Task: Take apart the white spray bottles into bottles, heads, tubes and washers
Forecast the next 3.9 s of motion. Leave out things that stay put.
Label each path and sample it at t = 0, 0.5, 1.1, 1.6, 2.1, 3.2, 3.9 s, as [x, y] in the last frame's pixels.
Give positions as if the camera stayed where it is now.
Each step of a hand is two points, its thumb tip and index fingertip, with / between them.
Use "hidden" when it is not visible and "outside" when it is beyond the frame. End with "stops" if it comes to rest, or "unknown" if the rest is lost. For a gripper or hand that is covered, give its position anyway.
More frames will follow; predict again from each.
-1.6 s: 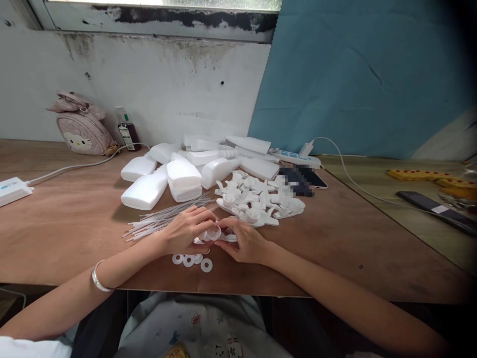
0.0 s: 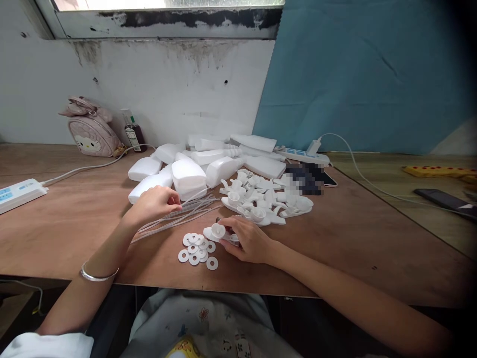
thin translucent dip tube: [171, 207] [186, 182] [180, 181] [181, 180] [180, 181] [183, 178] [199, 171]
left hand: [183, 207]/[177, 211] [204, 200]/[196, 199] [206, 209]/[199, 208] [207, 212]/[201, 209] [206, 212]/[199, 210] [218, 225]/[217, 222] [223, 223]/[215, 222]

